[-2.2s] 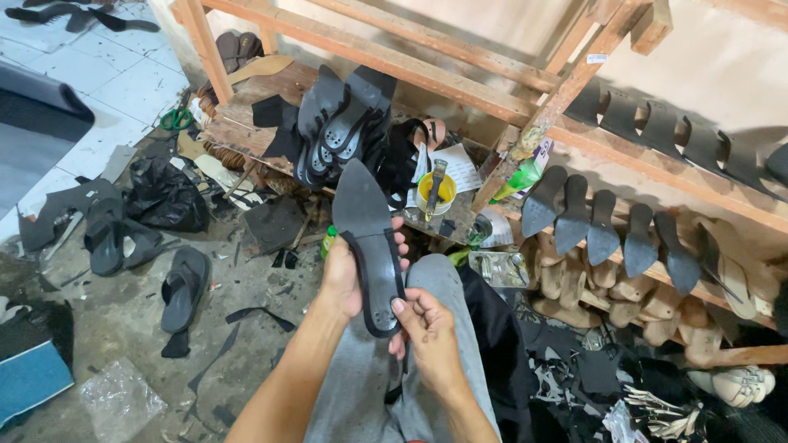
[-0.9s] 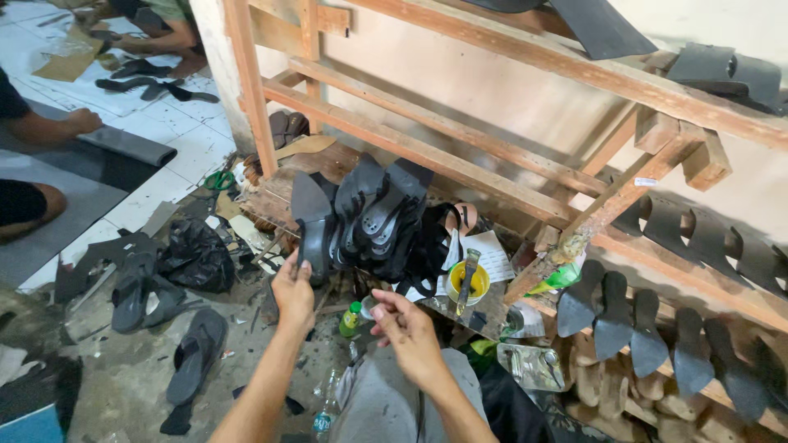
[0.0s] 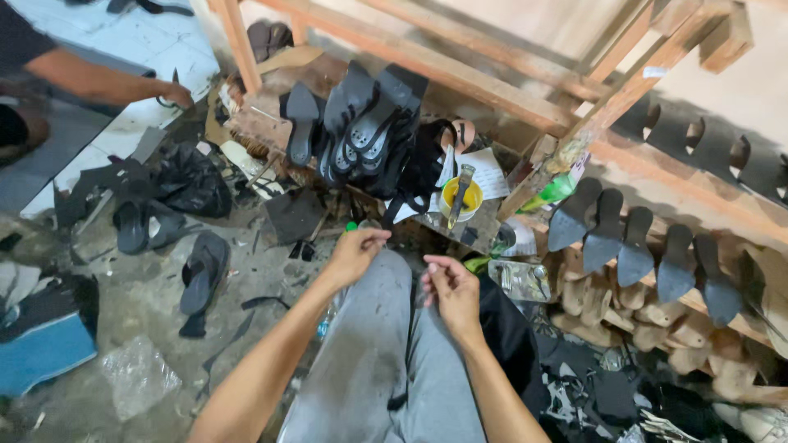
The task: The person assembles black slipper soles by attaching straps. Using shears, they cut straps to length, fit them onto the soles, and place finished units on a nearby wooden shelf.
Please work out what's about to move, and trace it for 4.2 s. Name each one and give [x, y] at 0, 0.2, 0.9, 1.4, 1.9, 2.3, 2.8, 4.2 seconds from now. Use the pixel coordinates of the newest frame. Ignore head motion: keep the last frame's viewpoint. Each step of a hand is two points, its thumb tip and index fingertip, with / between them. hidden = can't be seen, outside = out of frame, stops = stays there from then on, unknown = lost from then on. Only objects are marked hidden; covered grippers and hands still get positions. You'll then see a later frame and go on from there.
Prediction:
long black strap: hidden hidden hidden hidden [513, 390] [556, 376] [556, 266] [529, 281]
left hand: [384, 239]/[391, 229] [403, 260]/[409, 247] [390, 263]/[395, 254] [365, 270]/[370, 257] [423, 313]/[437, 285] [509, 372]/[492, 378] [389, 190]/[367, 209] [519, 225]/[527, 214]
right hand: [431, 270]/[423, 263] [431, 278]/[425, 270] [371, 410]/[369, 398] [477, 403]/[478, 390] [502, 392]/[515, 376] [616, 394]/[604, 377] outside [559, 358]/[569, 336]

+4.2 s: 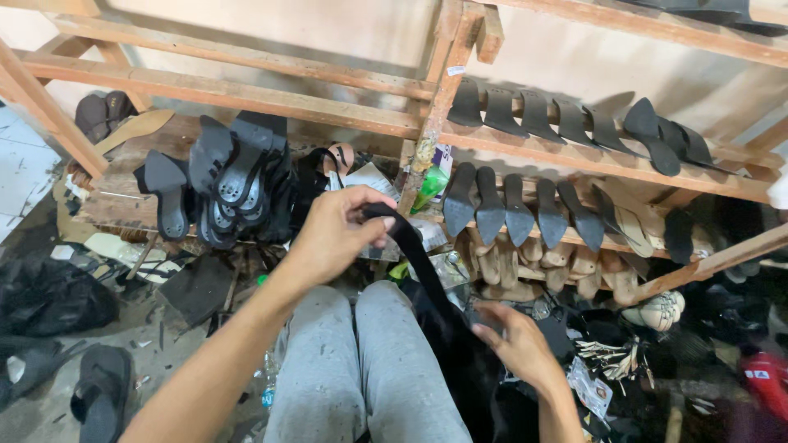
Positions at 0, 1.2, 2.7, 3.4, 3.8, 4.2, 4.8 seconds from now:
long black strap: [425, 271] [581, 230] [488, 193] [469, 222] [483, 231] [502, 224] [518, 225]
dark curved pointed sole: [465, 102] [465, 102] [477, 92] [478, 141] [443, 202] [478, 145] [466, 106]
left hand: [391, 226]/[395, 214] [570, 258]/[577, 233] [486, 123]/[485, 138] [460, 180]/[467, 185] [389, 237]/[393, 250] [454, 187]/[467, 190] [490, 146]/[499, 135]
right hand: [476, 327]/[480, 305] [605, 181]/[606, 188] [516, 117]/[497, 114] [486, 121]/[496, 100] [509, 147]/[494, 143] [545, 119]/[553, 112] [547, 122]/[537, 117]

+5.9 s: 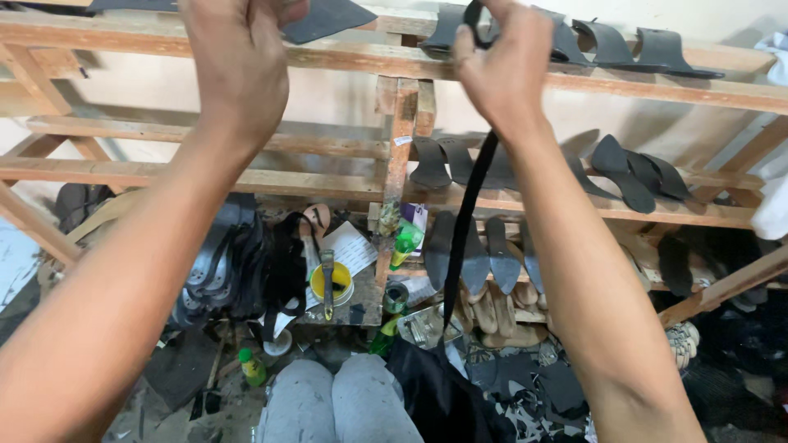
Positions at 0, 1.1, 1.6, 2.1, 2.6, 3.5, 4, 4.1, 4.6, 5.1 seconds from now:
long black strap: [465, 215] [402, 380] [396, 365] [343, 369] [329, 424] [288, 415] [322, 410] [323, 410] [287, 379] [294, 366]
dark pointed sole with heel holes: hidden [248, 357] [244, 365] [259, 376] [257, 402] [257, 408] [256, 405] [253, 406] [248, 391] [207, 374]
left hand: outside [232, 351]/[210, 333] [230, 352]/[207, 330] [247, 360]/[224, 335] [251, 393]/[223, 340] [260, 404]/[227, 347] [251, 405]/[209, 358] [251, 404]/[209, 359] [239, 372]/[255, 351] [190, 348]/[238, 336]
right hand: [458, 16]/outside [400, 332]/[423, 286] [392, 294]/[375, 269] [319, 351]/[316, 335] [303, 407]/[294, 385] [286, 430]/[278, 415] [287, 408]/[288, 388] [286, 410]/[287, 390] [266, 408]/[270, 354] [277, 381]/[271, 353]

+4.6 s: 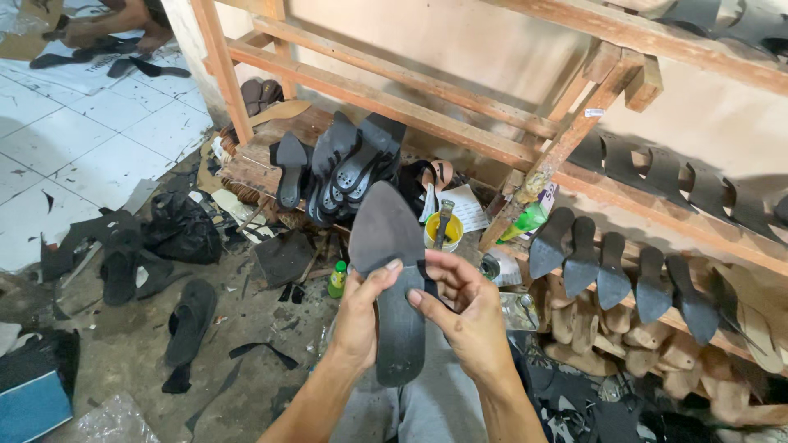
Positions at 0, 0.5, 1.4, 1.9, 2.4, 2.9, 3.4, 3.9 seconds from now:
long black strap: [431, 283] [442, 274] [428, 284] [434, 308] [423, 305] [419, 312] [472, 293] [442, 282]
dark pointed sole with heel holes: [394, 281] [379, 251] [376, 255] [378, 262] [353, 252] [326, 260] [396, 361] [390, 351]
left hand: [391, 264]/[402, 254] [374, 226]/[410, 232] [375, 225]/[407, 231] [367, 231]/[404, 237] [352, 241]/[385, 255] [326, 249]/[359, 251] [381, 291]/[415, 296] [399, 289]/[402, 284]
right hand: [409, 298]/[422, 259] [425, 280]/[425, 258] [434, 303]/[430, 284] [421, 324]/[422, 299] [434, 326]/[429, 307] [417, 339]/[422, 314] [463, 303]/[457, 280] [459, 307]/[453, 285]

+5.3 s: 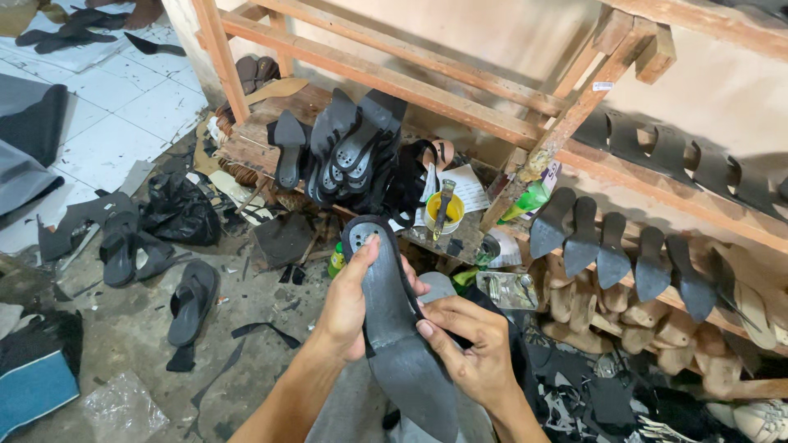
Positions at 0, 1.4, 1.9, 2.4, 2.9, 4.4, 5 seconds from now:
long black strap: [415, 302] [443, 320] [452, 302] [445, 286] [439, 291] [405, 278] [411, 279]
dark pointed sole with heel holes: [394, 330] [387, 300] [415, 316] [407, 303] [384, 281] [364, 290] [362, 298]
left hand: [369, 239]/[404, 272] [360, 244]/[393, 264] [417, 299]/[426, 267] [433, 292]/[439, 287] [394, 257]/[394, 275] [381, 265]/[399, 256] [388, 285]/[402, 252]
right hand: [422, 326]/[422, 315] [431, 326]/[428, 308] [463, 311]/[454, 279] [458, 295]/[441, 270] outside/[413, 440] [456, 344]/[445, 366] [434, 359]/[463, 355]

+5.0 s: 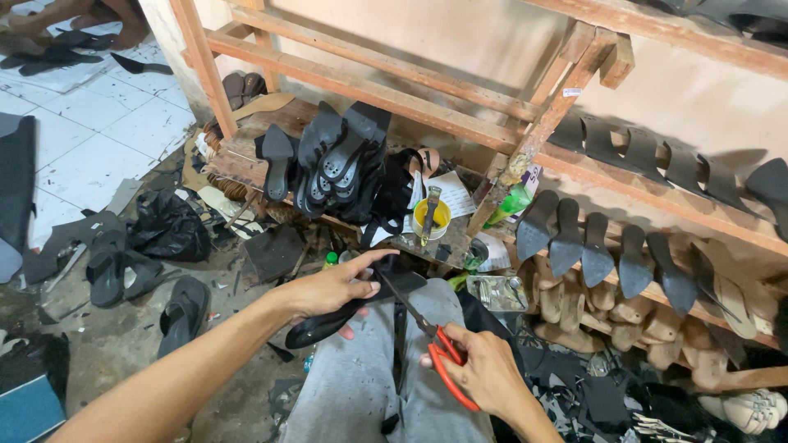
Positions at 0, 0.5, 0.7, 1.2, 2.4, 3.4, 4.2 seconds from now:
long black strap: [399, 283] [392, 273] [393, 275] [389, 273] [389, 294] [412, 286] [309, 378]
dark pointed sole with heel holes: [351, 304] [347, 300] [348, 302] [348, 301] [352, 322] [398, 333] [319, 346]
red-handled shears: [431, 332] [427, 329] [426, 328] [424, 324] [412, 315] outside outside
left hand: [376, 290]/[390, 257] [371, 278]/[366, 270] [371, 281]/[367, 272] [371, 285]/[379, 259] [373, 305]/[361, 265] [400, 311]/[399, 289] [316, 339]/[318, 318]
right hand: [424, 361]/[453, 356] [420, 357]/[441, 335] [418, 356]/[441, 334] [413, 354]/[439, 334] [403, 355]/[431, 335] [412, 315]/[416, 302] [389, 362]/[390, 358]

